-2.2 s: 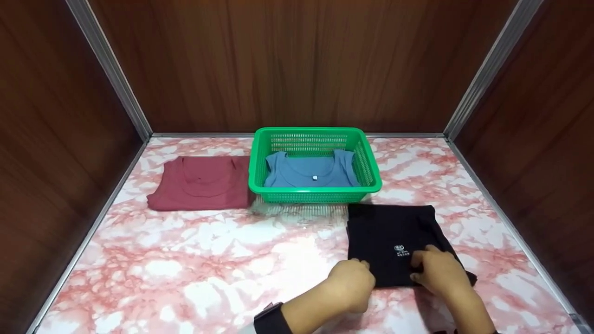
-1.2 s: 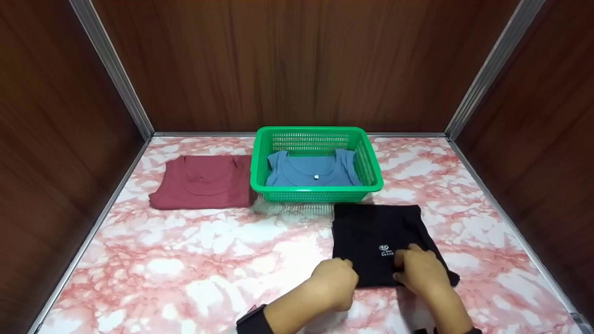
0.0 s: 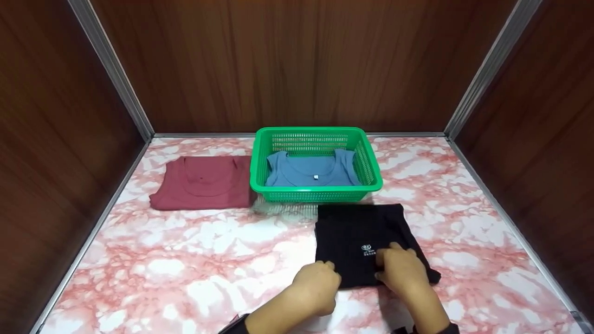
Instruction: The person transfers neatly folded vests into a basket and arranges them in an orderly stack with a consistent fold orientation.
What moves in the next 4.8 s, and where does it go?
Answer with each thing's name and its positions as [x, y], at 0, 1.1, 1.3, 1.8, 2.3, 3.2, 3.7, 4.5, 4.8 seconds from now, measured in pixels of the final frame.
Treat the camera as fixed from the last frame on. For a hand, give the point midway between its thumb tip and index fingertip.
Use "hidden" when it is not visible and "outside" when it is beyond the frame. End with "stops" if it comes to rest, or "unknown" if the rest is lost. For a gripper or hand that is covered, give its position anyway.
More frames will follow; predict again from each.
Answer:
black folded vest: [368, 244] [360, 244] [359, 244] [352, 244] [344, 244] [326, 245] [319, 244] stops
left hand: [333, 289] [324, 289] [324, 288] [317, 287] [311, 286] [290, 283] [282, 284] [277, 240] [276, 239]
right hand: [382, 269] [373, 269] [374, 269] [367, 270] [358, 269] [339, 269] [332, 268] [356, 216] [367, 222]

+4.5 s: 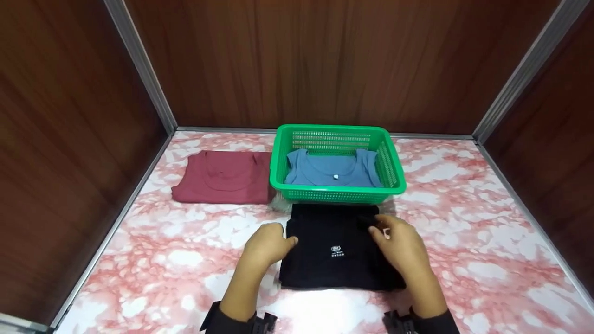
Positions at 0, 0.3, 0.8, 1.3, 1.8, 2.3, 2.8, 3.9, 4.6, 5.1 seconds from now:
left hand: [295, 239] [294, 238] [297, 244] [296, 241] [294, 243] [297, 242] [301, 235] [300, 231] stops
right hand: [377, 219] [388, 226] [384, 238] [378, 244] [377, 240] [376, 236] [376, 238] [385, 231] [387, 230] [389, 228]

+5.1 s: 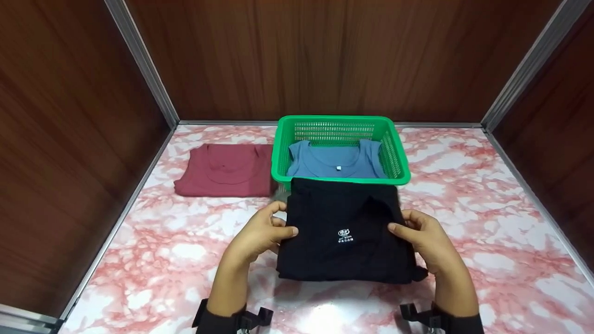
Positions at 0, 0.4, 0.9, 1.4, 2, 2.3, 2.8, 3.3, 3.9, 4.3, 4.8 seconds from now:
black folded vest: [346, 230] [346, 225] [349, 218] [352, 204] [351, 187] [350, 179] [347, 168] [344, 159] [345, 155] [343, 149] [339, 141]
left hand: [300, 219] [299, 215] [300, 206] [303, 194] [303, 178] [303, 170] [303, 159] [302, 149] [304, 141] [304, 138] [301, 129]
right hand: [393, 219] [394, 216] [398, 209] [400, 193] [398, 178] [397, 170] [393, 159] [389, 149] [389, 145] [388, 140] [384, 130]

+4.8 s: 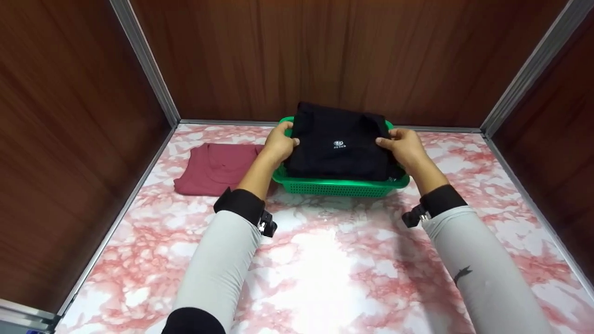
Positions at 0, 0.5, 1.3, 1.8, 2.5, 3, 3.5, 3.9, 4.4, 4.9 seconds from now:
black folded vest: [340, 142] [342, 144] [341, 146] [339, 148] [339, 149] [339, 150] [338, 151] stops
right hand: [385, 133] [383, 134] [381, 137] [382, 138] [382, 139] [381, 141] [379, 142] [379, 143] [376, 144] [376, 147]

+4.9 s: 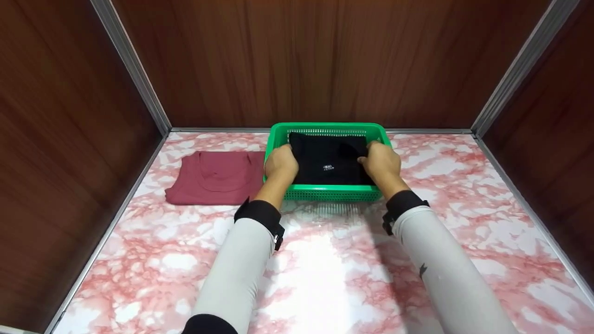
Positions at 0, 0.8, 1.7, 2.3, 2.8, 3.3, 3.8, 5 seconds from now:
left hand: [294, 148] [294, 156] [294, 158] [294, 158] [295, 159] [296, 156] [301, 151] [307, 162]
right hand: [368, 152] [369, 156] [368, 158] [368, 161] [369, 162] [366, 160] [364, 158] [354, 166]

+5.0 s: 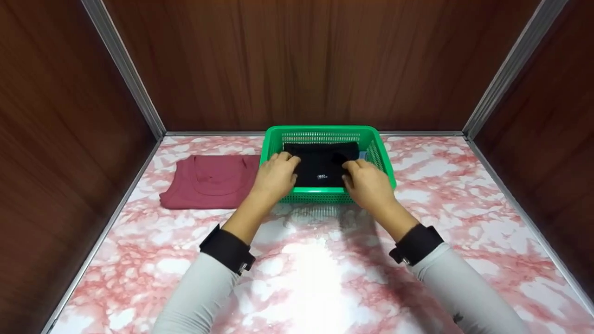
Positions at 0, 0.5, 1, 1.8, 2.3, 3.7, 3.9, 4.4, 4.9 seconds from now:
dark red folded vest: [213, 182] [213, 182] [213, 182] [213, 182] [214, 182] [212, 184] [211, 188] [210, 192] [210, 199]
left hand: [302, 164] [290, 171] [261, 173] [231, 185] [217, 187] [215, 193] [215, 196] [215, 204] [214, 213]
right hand: [348, 168] [331, 182] [308, 198] [278, 212] [266, 217] [254, 211] [255, 214] [257, 219] [258, 228]

